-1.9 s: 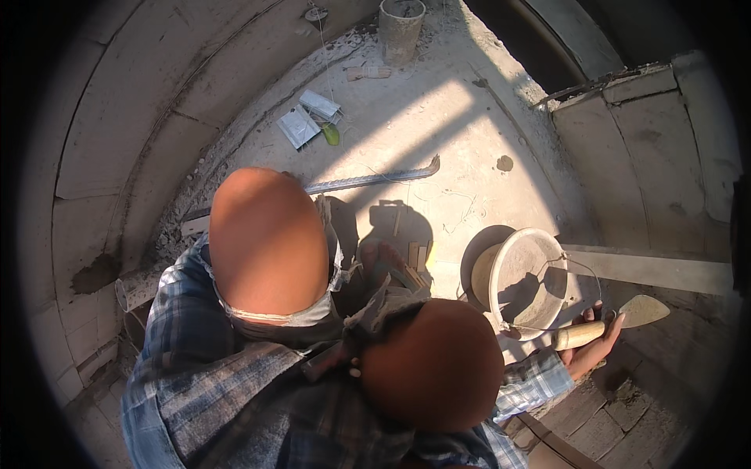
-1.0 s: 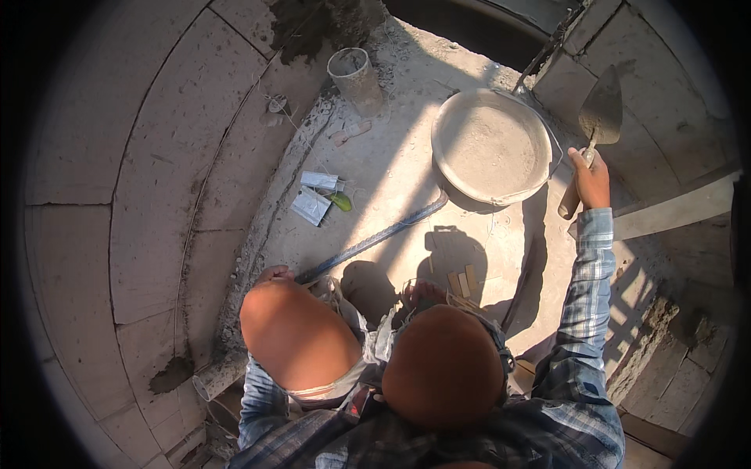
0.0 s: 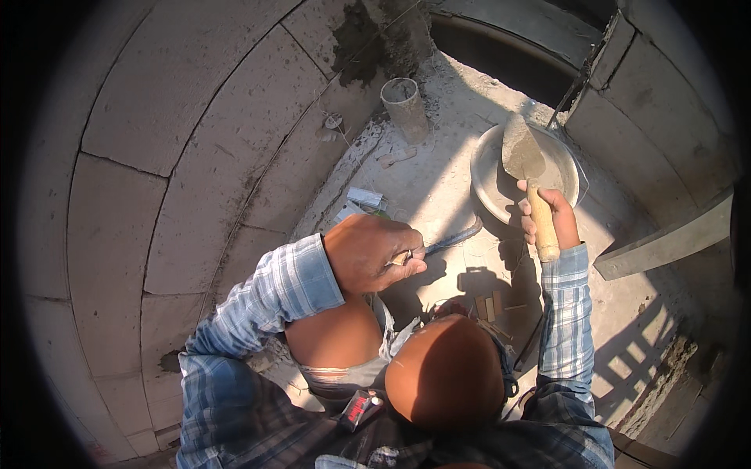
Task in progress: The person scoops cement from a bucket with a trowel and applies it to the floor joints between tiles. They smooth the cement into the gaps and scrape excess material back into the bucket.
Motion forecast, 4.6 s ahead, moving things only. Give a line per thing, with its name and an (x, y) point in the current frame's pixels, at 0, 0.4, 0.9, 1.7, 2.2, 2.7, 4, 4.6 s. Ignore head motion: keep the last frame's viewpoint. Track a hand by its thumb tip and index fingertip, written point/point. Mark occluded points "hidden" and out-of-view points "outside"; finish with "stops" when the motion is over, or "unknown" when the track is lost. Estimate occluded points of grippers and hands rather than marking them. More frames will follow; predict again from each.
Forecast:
wooden-handled trowel: (532, 185) (541, 94) (541, 186) (406, 120) (536, 194) (427, 120) (418, 178) (418, 178)
small flat wooden piece: (400, 258) (360, 269) (430, 258) (416, 246) hidden hidden hidden (402, 49)
left hand: (418, 272)/(411, 260) (382, 278)/(377, 268) (429, 261)/(435, 254) (429, 251)/(417, 239) (383, 286)/(379, 260) (298, 306)/(290, 282) (318, 102)/(308, 115) (395, 44)/(379, 38)
right hand: (543, 189)/(520, 183) (498, 84)/(524, 82) (541, 200)/(533, 197) (406, 144)/(416, 126) (530, 182)/(529, 185) (420, 142)/(432, 133) (384, 216)/(382, 219) (407, 50)/(396, 40)

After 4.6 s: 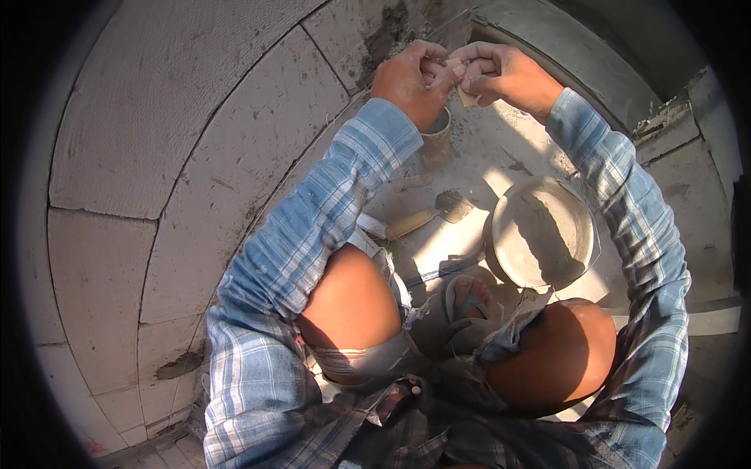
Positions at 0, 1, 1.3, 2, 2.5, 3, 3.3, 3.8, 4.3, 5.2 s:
small flat wooden piece: (462, 82) (403, 72) (425, 68) (398, 62) (399, 61) (401, 61) (409, 64) (403, 60) (401, 60) (396, 65)
left hand: (457, 75)/(435, 58) (359, 113)/(361, 95) (356, 106)/(362, 92) (360, 106)/(368, 92) (360, 105)/(368, 92) (360, 103)/(366, 91) (361, 103)/(367, 90) (361, 104)/(366, 92) (359, 104)/(365, 92) (359, 101)/(358, 93)
right hand: (470, 87)/(455, 65) (396, 78)/(396, 68) (429, 68)/(434, 57) (406, 65)/(411, 54) (401, 69)/(413, 57) (393, 76)/(412, 56) (399, 77)/(420, 65) (396, 73)/(412, 61) (394, 74)/(416, 64) (404, 78)/(403, 84)

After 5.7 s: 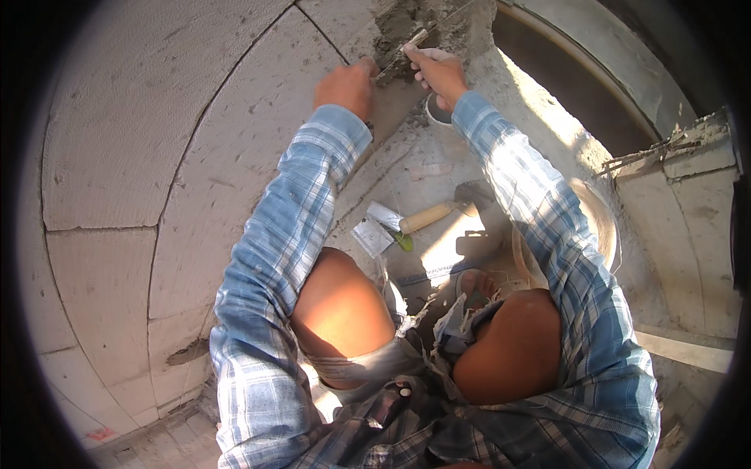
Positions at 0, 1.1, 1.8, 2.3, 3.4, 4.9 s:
wooden-handled trowel: (454, 205) (454, 205) (559, 97) (516, 91) (460, 71) (515, 27)
left hand: (366, 80)/(369, 76) (402, 69)/(387, 61) (270, 50)/(257, 50) (268, 52)/(257, 54) (369, 89)/(365, 81) (373, 83)/(369, 73)
right hand: (405, 48)/(410, 61) (453, 201)/(448, 213) (528, 67)/(530, 68) (481, 63)/(490, 63) (426, 67)/(439, 66) (482, 14)/(493, 18)

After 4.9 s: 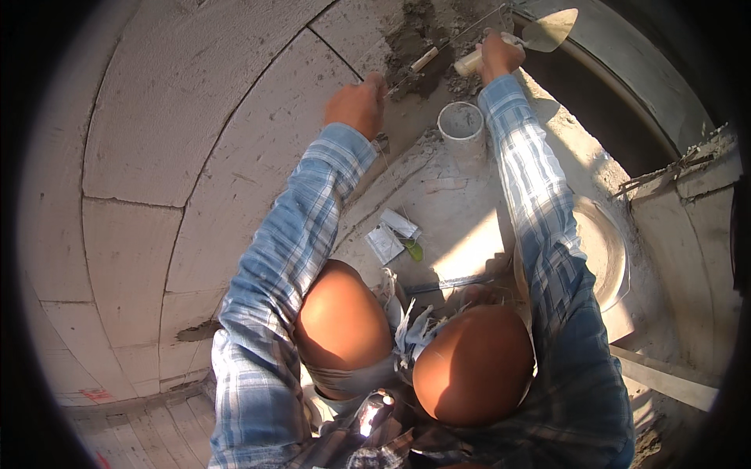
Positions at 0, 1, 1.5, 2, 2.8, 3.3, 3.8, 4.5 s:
wooden-handled trowel: (516, 43) (573, 63) (583, 128) (626, 12) (484, 122) (505, 133) (492, 124) (491, 120)
left hand: (378, 102)/(375, 92) (495, 309)/(529, 237) (451, 241)/(466, 198) (412, 179)/(430, 142) (373, 227)/(392, 191) (367, 216)/(388, 179) (364, 221)/(392, 185) (364, 246)/(375, 224)
right hand: (486, 32)/(498, 36) (547, 42)/(536, 55) (570, 133)/(576, 140) outside (473, 96)/(481, 94) (490, 102)/(503, 104) (474, 94)/(484, 94) (478, 97)/(490, 96)

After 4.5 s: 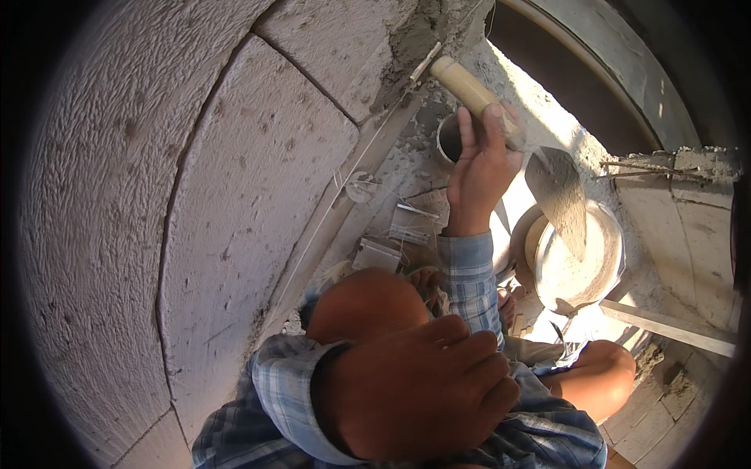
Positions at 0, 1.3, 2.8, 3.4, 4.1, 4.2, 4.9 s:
wooden-handled trowel: (522, 143) (536, 151) (517, 140) (519, 139) (535, 142) (541, 152) (524, 135)
left hand: (491, 411)/(495, 385) (492, 420)/(493, 404) (488, 424)/(491, 405) (489, 418)/(493, 402) (488, 420)/(488, 401) (487, 422)/(488, 406) (487, 424)/(483, 410)
right hand: (511, 116)/(514, 106) (534, 132)/(531, 123) (515, 126)/(506, 110) (508, 120)/(500, 104) (525, 121)/(516, 105) (538, 129)/(531, 113) (512, 118)/(507, 105)

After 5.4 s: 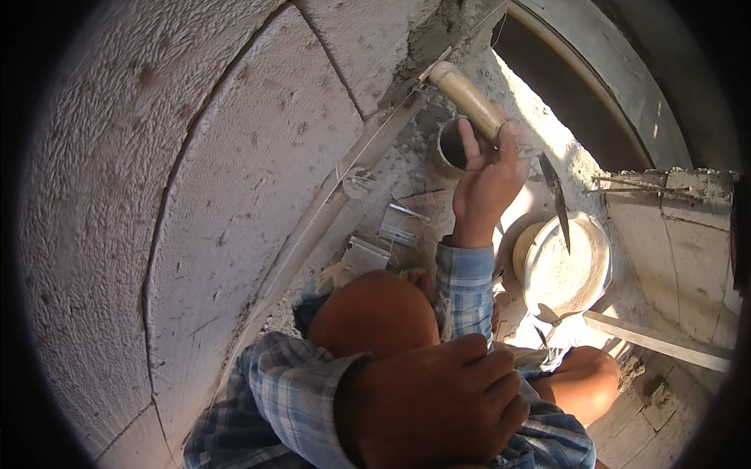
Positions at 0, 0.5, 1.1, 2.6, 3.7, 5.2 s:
wooden-handled trowel: (521, 149) (547, 170) (540, 160) (544, 174) (534, 172) (526, 158)
left hand: (486, 423)/(483, 409) (487, 426)/(482, 414) (481, 428)/(475, 417) (485, 427)/(477, 415) (485, 427)/(478, 413) (406, 419)/(383, 400)
right hand: (512, 130)/(505, 117) (541, 140)/(536, 130) (539, 136)/(536, 126) (548, 148)/(545, 133) (531, 144)/(526, 133) (518, 139)/(518, 132)

